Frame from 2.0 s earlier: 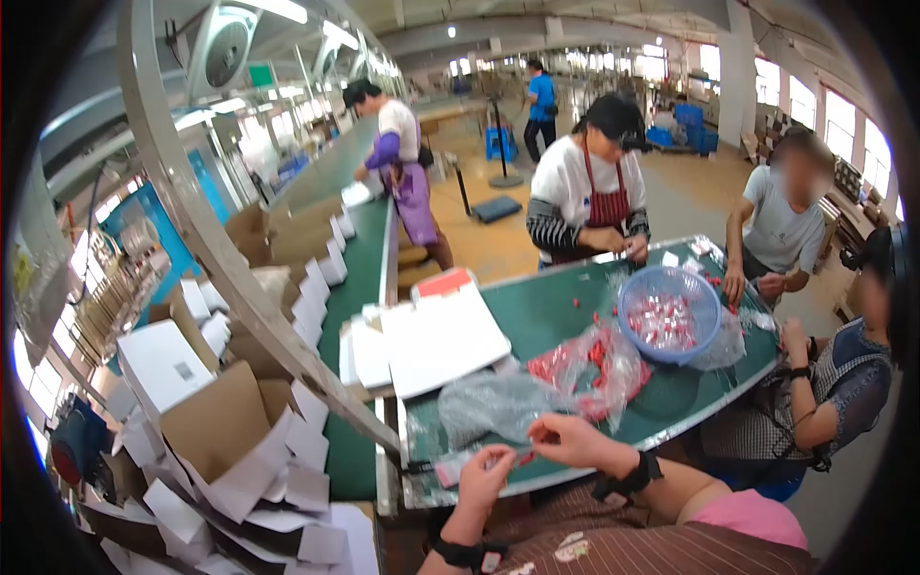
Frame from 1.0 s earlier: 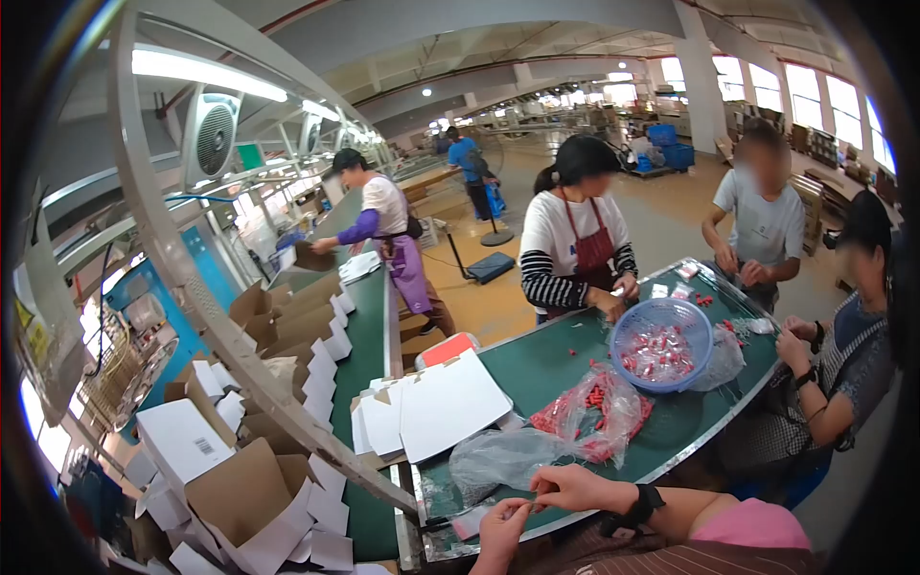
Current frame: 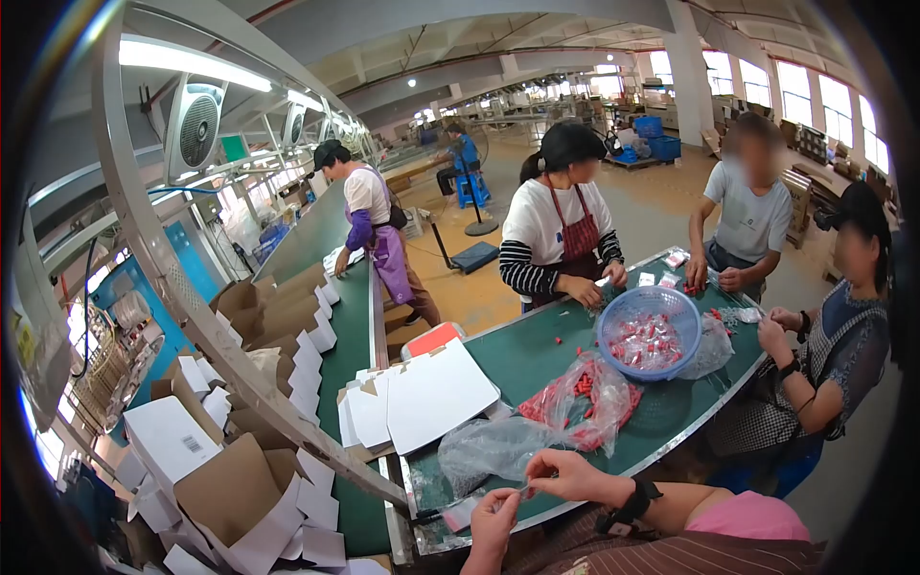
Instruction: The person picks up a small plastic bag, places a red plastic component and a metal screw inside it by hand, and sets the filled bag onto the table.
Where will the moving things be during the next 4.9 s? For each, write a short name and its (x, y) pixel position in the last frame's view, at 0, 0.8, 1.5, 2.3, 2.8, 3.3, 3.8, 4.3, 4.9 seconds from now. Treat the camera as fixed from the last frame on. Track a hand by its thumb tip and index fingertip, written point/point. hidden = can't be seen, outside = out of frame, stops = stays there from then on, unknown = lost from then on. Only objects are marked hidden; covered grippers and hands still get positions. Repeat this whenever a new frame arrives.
small clear zip bag with red parts: (523, 493) (538, 481) (639, 333) hidden hidden hidden hidden hidden hidden
small clear zip bag: hidden hidden (508, 517) (505, 501) (504, 507) (505, 495) stops
left hand: (517, 495)/(517, 494) (536, 496)/(536, 495) (510, 505)/(509, 498) (497, 496)/(504, 506) (490, 493)/(504, 498) (498, 498)/(501, 499) stops
right hand: (533, 486)/(532, 475) (539, 462)/(541, 457) (643, 328)/(647, 319) (511, 502)/(504, 496) (505, 506)/(503, 501) (509, 482)/(503, 485) (505, 488)/(504, 492) (507, 486)/(507, 489) (506, 485)/(508, 483)

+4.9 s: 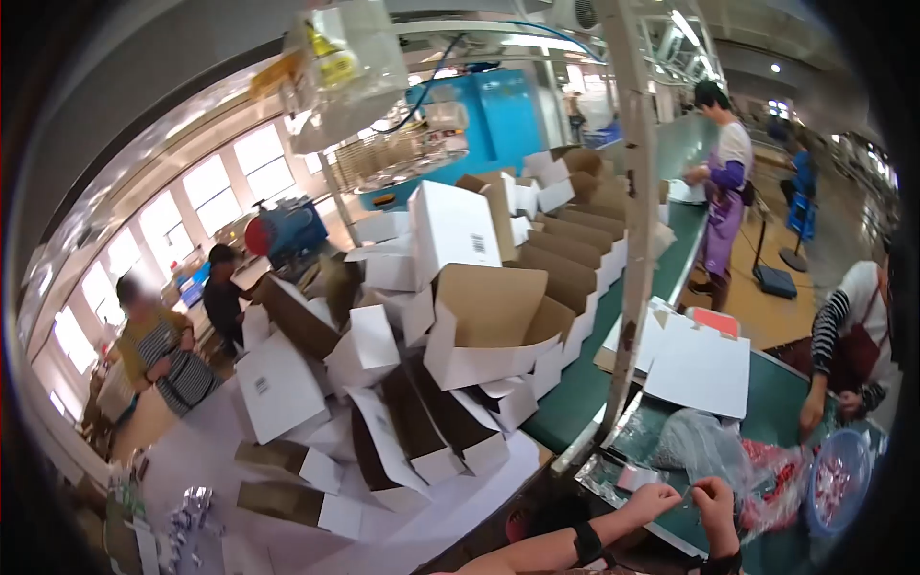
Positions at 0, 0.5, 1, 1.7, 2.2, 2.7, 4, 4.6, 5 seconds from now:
small clear zip bag: (687, 497) (681, 505) (682, 514) (684, 510) (685, 504) (686, 504) (692, 517) stops
left hand: (677, 495)/(674, 498) (678, 505)/(673, 502) (680, 513)/(674, 513) (674, 516)/(669, 512) (675, 513)/(670, 508) (675, 511)/(671, 509) (695, 517)/(688, 518) (689, 515)/(687, 512) (685, 513)/(683, 511)
right hand: (695, 490)/(697, 489) (682, 503)/(687, 504) (687, 511)/(686, 514) (685, 509)/(681, 514) (684, 509)/(683, 513) (684, 509)/(684, 512) (696, 518)/(698, 519) (702, 512)/(706, 515) (693, 520)/(696, 520)

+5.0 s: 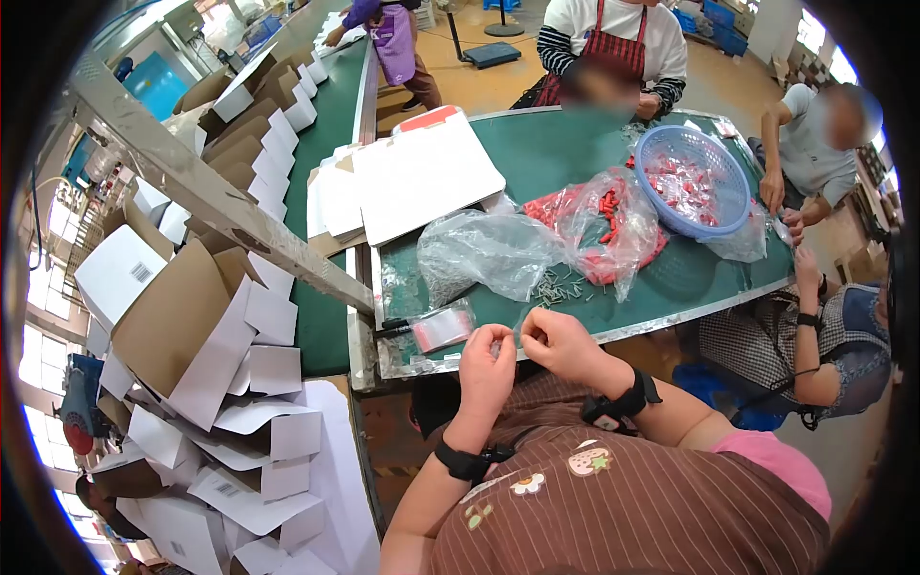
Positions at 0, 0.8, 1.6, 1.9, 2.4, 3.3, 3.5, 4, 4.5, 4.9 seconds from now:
small clear zip bag: (516, 338) (525, 349) (496, 354) (497, 356) (497, 352) (498, 351) (505, 342) (532, 318) (534, 317) (538, 313)
small metal screws: hidden hidden hidden hidden (553, 284) (558, 283) (557, 280) (538, 311) (539, 309) hidden
left hand: (510, 337)/(506, 336) (517, 345)/(513, 347) (494, 353)/(487, 353) (496, 354)/(489, 354) (496, 354)/(493, 355) (499, 349)/(498, 351) (503, 339)/(496, 342) (532, 316)/(520, 314) (536, 314)/(527, 313) (530, 308)/(524, 310)
right hand: (525, 339)/(531, 335) (536, 353)/(534, 338) (552, 288)/(553, 279) (553, 281)/(553, 279) (556, 274)/(553, 278) (564, 276)/(562, 274) (563, 279)/(561, 274) (545, 315)/(542, 306) (552, 314)/(549, 311) (568, 292)/(561, 286)

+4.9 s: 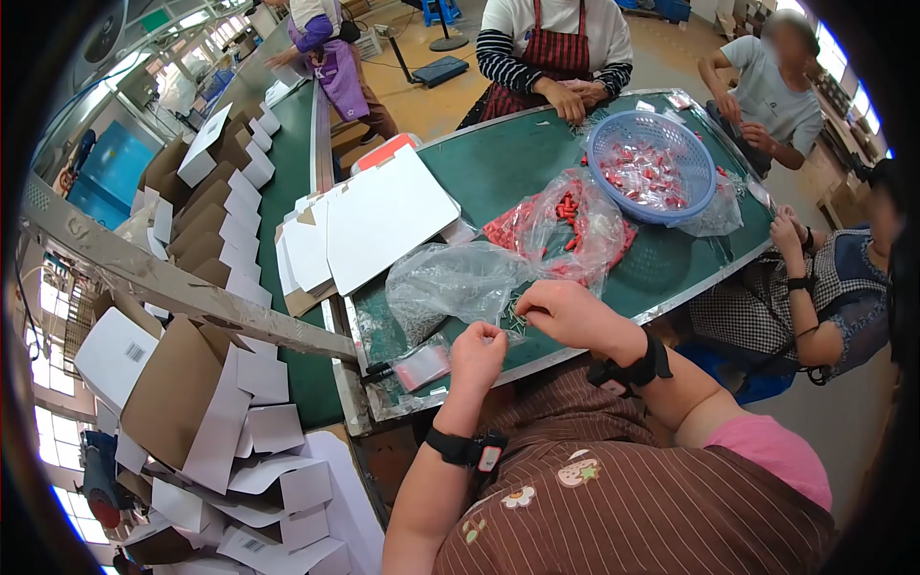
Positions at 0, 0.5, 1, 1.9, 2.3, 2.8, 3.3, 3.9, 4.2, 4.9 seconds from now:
small clear zip bag: (510, 336) (500, 331) (494, 343) (480, 367) (483, 365) (485, 362) hidden hidden hidden (536, 328)
left hand: (501, 334)/(496, 336) (500, 331)/(493, 337) (497, 338)/(492, 344) (476, 354)/(476, 362) (478, 356)/(473, 359) (475, 355)/(471, 358) (470, 350)/(469, 359) (472, 351)/(474, 361) (471, 353)/(472, 362) (512, 332)/(513, 343)
right hand: (532, 315)/(524, 310) (525, 338)/(519, 329) (520, 351)/(521, 343) (615, 308)/(616, 306) (615, 308)/(616, 306) (615, 309)/(615, 306) (613, 310)/(614, 309) (615, 310)/(615, 308) (614, 311)/(615, 309) (565, 286)/(531, 309)

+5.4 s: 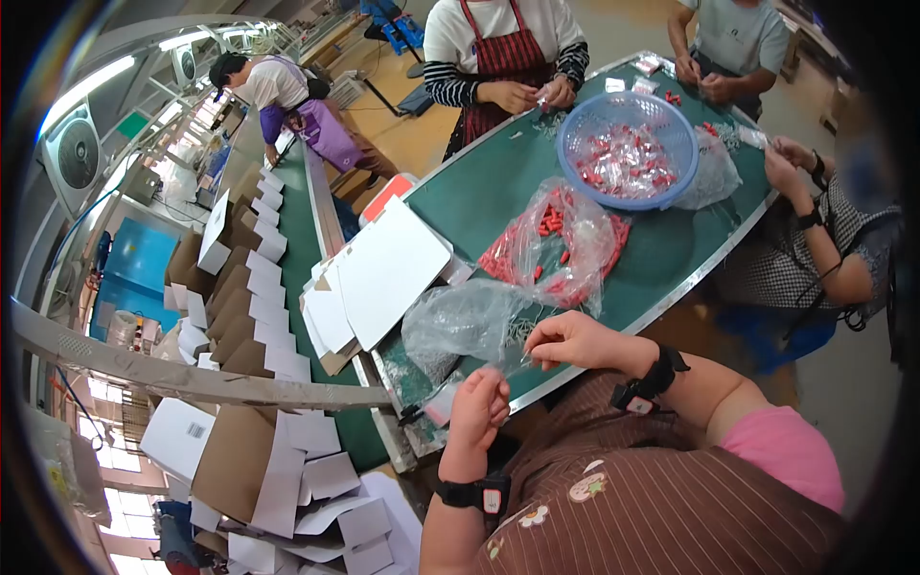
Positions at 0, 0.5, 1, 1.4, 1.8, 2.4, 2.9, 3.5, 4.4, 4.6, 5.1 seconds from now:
small clear zip bag: (510, 362) (482, 396) (488, 401) (486, 405) (464, 392) (485, 391) (495, 377) stops
red plastic components: hidden hidden hidden hidden (543, 225) (520, 298) (491, 376) (495, 375) (499, 373) (503, 375) hidden
left hand: (494, 372)/(496, 380) (481, 400)/(482, 408) (483, 394)/(486, 400) (483, 400)/(484, 405) (476, 397)/(471, 400) (495, 382)/(489, 387) (496, 374)/(496, 378) (497, 371)/(499, 374) (488, 377)/(485, 378) stops
right hand: (538, 354)/(532, 355) (541, 220)/(544, 212) (552, 252)/(551, 245) (551, 252)/(552, 247) (556, 246)/(557, 244) (503, 391)/(504, 384) (506, 378)/(505, 369) (512, 380)/(513, 375) (514, 361)/(500, 348) (513, 363)/(498, 349) (509, 370)/(498, 357)

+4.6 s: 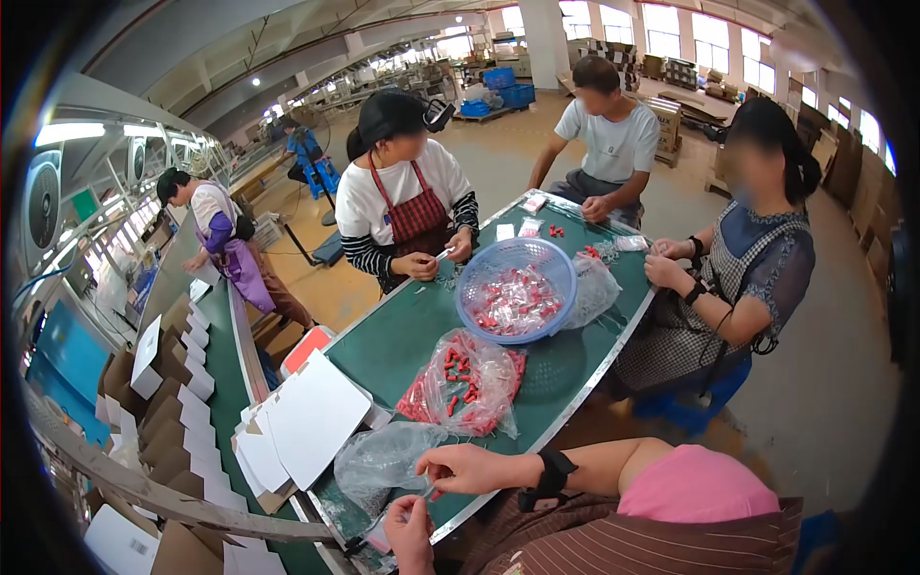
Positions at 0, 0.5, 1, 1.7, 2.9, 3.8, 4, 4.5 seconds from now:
left hand: (421, 499)/(419, 501) (424, 498)/(424, 500) (428, 494)/(430, 488) (424, 496)/(429, 495) (432, 497)/(434, 489) (433, 518)/(427, 503) (434, 510)/(428, 497) (427, 505)/(430, 516)
right hand: (440, 482)/(425, 472) (438, 488)/(426, 479) (433, 480)/(425, 467) (436, 484)/(438, 481) (419, 457)/(421, 461) (467, 398)/(460, 385) (444, 490)/(435, 480) (434, 509)/(428, 501)

